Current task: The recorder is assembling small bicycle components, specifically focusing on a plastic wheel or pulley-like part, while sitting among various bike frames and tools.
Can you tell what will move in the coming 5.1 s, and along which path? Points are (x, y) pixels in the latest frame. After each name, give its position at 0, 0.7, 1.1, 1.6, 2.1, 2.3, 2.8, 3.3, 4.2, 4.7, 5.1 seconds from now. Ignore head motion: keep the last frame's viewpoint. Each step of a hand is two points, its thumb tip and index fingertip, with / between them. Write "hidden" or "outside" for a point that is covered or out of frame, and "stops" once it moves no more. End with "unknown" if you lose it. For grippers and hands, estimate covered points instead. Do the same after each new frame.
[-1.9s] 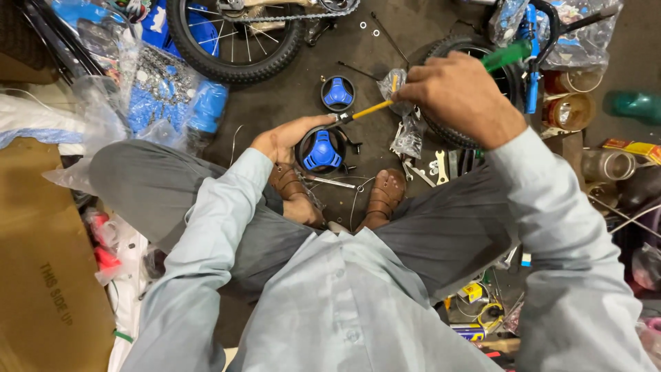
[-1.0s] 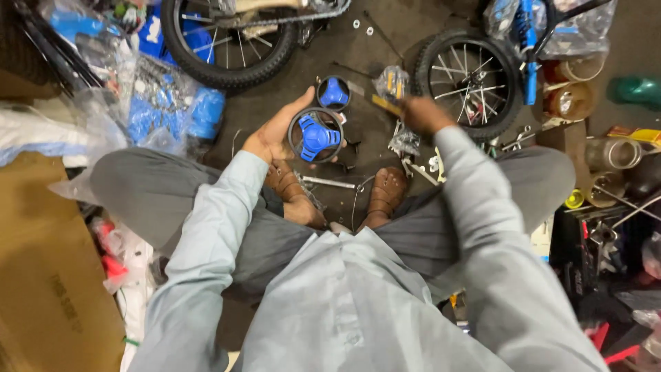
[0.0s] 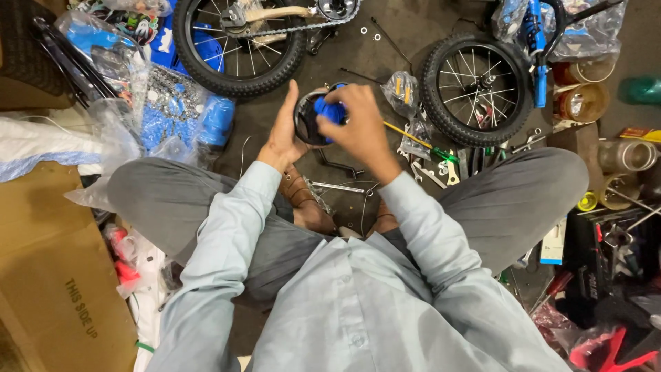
black plastic training wheel: (315, 118) (301, 107) (296, 108) (306, 105) (316, 97) (324, 99) (335, 107) (337, 107) (330, 116) (304, 96) (294, 88)
blue three-pronged hub cap: (330, 114) (399, 97) (374, 106) stops
black metal training wheel bracket: (351, 144) (351, 144) (351, 144) (345, 140) (364, 110) (416, 88) (353, 152) (355, 153) (374, 164) (353, 111) (386, 110)
left hand: (289, 83)/(327, 91) (259, 81)/(308, 75) (251, 85)/(298, 81) (283, 81)/(314, 85) (290, 76)/(321, 76) (307, 83)/(321, 78) (321, 89)/(330, 92) (325, 92)/(332, 94) (324, 96)/(325, 95) (285, 76)/(315, 79) (249, 69)/(308, 56)
right hand: (322, 121)/(331, 102) (417, 92)/(405, 89) (377, 115)/(381, 112) (346, 156)/(361, 144) (375, 120)/(380, 102) (406, 97)/(414, 68) (345, 124)/(347, 100) (350, 121)/(344, 112) (348, 133)/(343, 116) (346, 115)/(351, 99) (398, 90)/(378, 97)

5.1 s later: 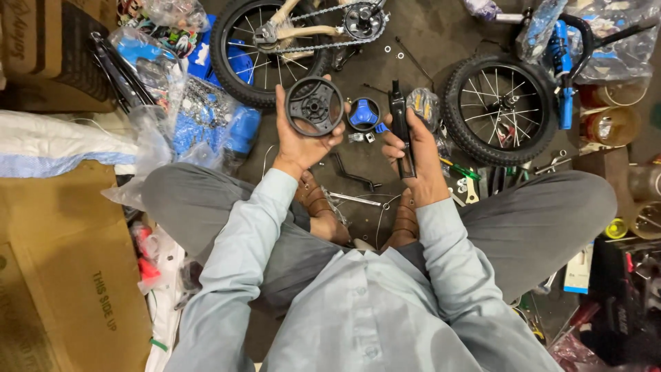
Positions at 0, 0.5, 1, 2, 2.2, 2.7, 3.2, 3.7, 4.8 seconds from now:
black plastic training wheel: (314, 106) (324, 110) (332, 114) (335, 122) (341, 120) (362, 122) (355, 118) (318, 102) (328, 113)
black metal training wheel bracket: (400, 129) (354, 126) hidden hidden hidden (371, 183) (364, 172) (332, 137) (335, 144)
left hand: (274, 89)/(328, 77) (285, 88)/(335, 79) (302, 95)/(334, 85) (314, 102)/(339, 94) (324, 102)/(341, 90) (383, 151)/(346, 98) (373, 135)/(325, 95) (321, 117)/(320, 114) (337, 129)/(327, 130)
right hand: (413, 110)/(394, 116) (361, 134)/(357, 122) (353, 143)/(352, 128) (345, 148)/(344, 133) (349, 145)/(346, 135) (365, 148)/(352, 150) (367, 141)/(356, 141) (367, 156)/(371, 154) (365, 147)/(370, 145)

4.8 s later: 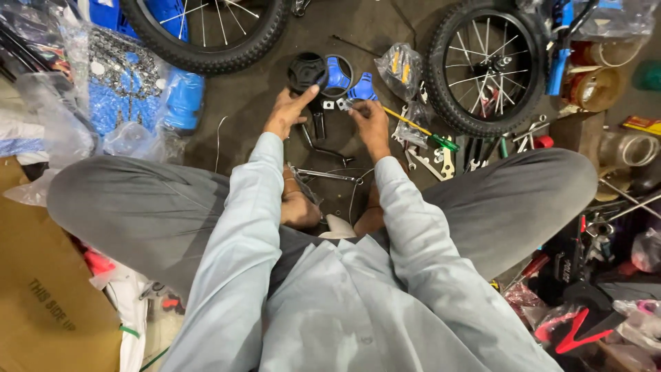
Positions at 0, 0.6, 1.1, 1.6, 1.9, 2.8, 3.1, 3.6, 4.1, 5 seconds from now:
black plastic training wheel: (307, 73) (291, 71) stops
small clear plastic packet: (346, 105) (352, 120) (361, 126) (350, 135) (346, 140) (375, 117) (359, 120) (352, 117) (375, 120) (224, 111)
left hand: (318, 89)/(305, 86) (313, 91)/(303, 85) (352, 110)/(355, 110) (343, 121)/(341, 117) (339, 126)/(336, 120) (305, 141)/(303, 137) (300, 151)/(298, 146) (302, 156)/(304, 153) (289, 135)/(293, 132) (272, 80)/(282, 92)
right hand: (350, 110)/(355, 107) (355, 118)/(357, 116) (364, 104)/(361, 101) (347, 120)/(345, 111) (337, 134)/(341, 128) (372, 100)/(366, 100) (356, 111)/(353, 117) (351, 115)/(353, 120) (377, 102)/(383, 101) (352, 119)/(359, 112)

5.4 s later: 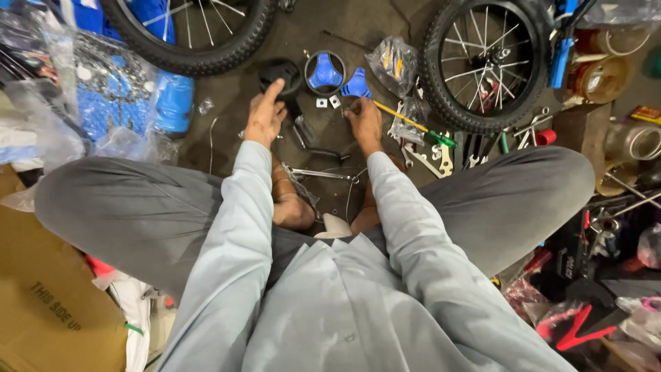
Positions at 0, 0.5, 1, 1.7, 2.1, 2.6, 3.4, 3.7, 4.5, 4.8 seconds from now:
black plastic training wheel: (280, 79) (308, 59) (353, 113) (345, 113) (341, 105) (328, 93) (320, 90) (321, 91) (338, 115) (334, 118)
black metal training wheel bracket: (301, 125) (300, 134) (333, 184) (323, 184) (322, 176) (318, 166) (310, 159) (321, 169) hidden hidden
silver washer: (348, 112) (366, 61) (404, 90) (350, 125) (343, 108) (329, 95) (323, 91) (320, 91) (340, 119) (336, 122)
left hand: (279, 81)/(269, 88) (299, 64)/(296, 73) (343, 144)/(348, 117) (343, 146)/(345, 117) (336, 138)/(339, 110) (326, 124)/(329, 99) (318, 112)/(321, 100) (298, 104)/(318, 91) (333, 127)/(328, 104) (330, 131)/(323, 109)
right hand: (346, 113)/(355, 108) (371, 66)/(370, 58) (408, 95)/(409, 79) (360, 129)/(360, 123) (435, 74)/(435, 68) (355, 112)/(363, 108) (354, 110)/(363, 113) (384, 88)/(385, 82) (351, 115)/(360, 86) (349, 117)/(356, 88)

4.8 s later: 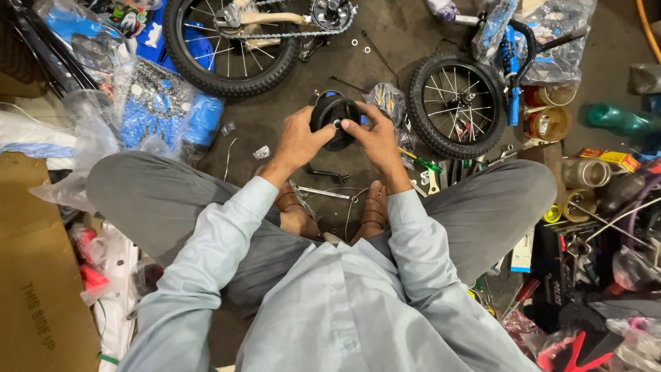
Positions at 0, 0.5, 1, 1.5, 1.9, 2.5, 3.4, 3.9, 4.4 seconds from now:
black metal training wheel bracket: hidden hidden (273, 151) (277, 149) (309, 154) (331, 163) hidden hidden hidden
silver washer: (337, 124) hidden hidden hidden (340, 108) (339, 109) (339, 117) (348, 126) (347, 124)
left hand: (333, 127)/(326, 115) (347, 140)/(329, 105) (350, 146)/(326, 109) (346, 140)/(326, 104) (333, 117)/(333, 110) (317, 107)/(330, 109) (333, 126)/(336, 109) (340, 134)/(338, 113) (339, 132)/(332, 115)
right hand: (346, 123)/(350, 104) (347, 120)/(339, 117) (346, 124)/(339, 118) (346, 124)/(343, 119) (366, 108)/(363, 103) (361, 108)/(357, 103) (353, 124)/(368, 98) (352, 130)/(368, 100) (346, 128)/(355, 107)

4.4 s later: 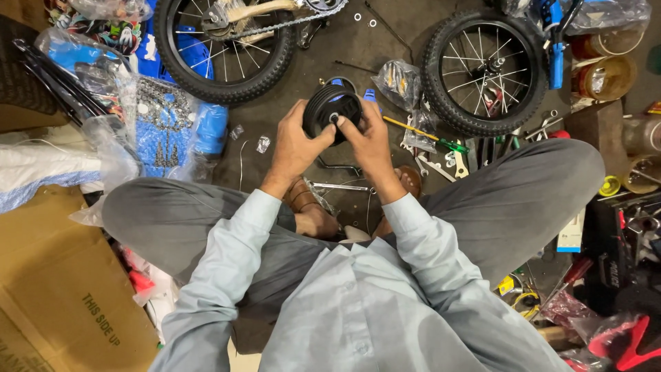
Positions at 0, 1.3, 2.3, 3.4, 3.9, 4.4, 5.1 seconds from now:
black plastic training wheel: (333, 115) (346, 104) (337, 104) (324, 94) (327, 99) (332, 97) (336, 95)
black metal training wheel bracket: hidden (320, 131) hidden (308, 151) (310, 161) (317, 152) hidden
silver washer: (335, 118) hidden (339, 107) hidden (358, 136) (358, 136) hidden
small metal pin: hidden hidden hidden hidden (365, 96) (355, 90) (349, 95)
left hand: (330, 125)/(322, 106) (338, 141)/(329, 97) (340, 127)/(333, 107) (328, 114)/(329, 104) (332, 117)/(333, 107) (337, 122)/(334, 106) (335, 127)/(334, 93)
right hand: (339, 119)/(347, 93) (358, 110)/(349, 110) (351, 110)/(345, 105) (360, 131)/(361, 122) (367, 101)/(368, 93) (358, 91)/(360, 85) (354, 97)/(358, 89)

